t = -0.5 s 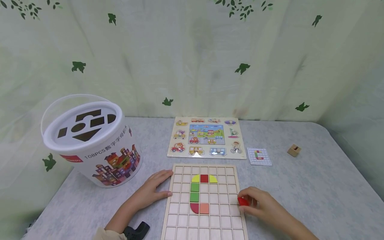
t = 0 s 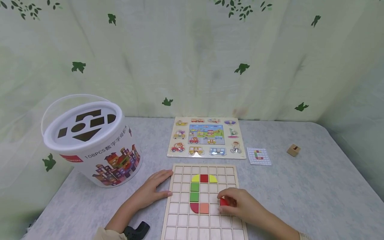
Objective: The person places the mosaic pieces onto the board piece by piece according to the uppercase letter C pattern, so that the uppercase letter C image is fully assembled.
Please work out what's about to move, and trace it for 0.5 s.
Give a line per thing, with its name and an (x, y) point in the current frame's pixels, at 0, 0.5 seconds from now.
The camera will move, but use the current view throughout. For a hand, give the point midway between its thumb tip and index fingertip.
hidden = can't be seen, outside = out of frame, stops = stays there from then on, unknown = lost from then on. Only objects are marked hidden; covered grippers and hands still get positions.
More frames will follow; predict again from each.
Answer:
red quarter-circle mosaic piece: (224, 202) (218, 207)

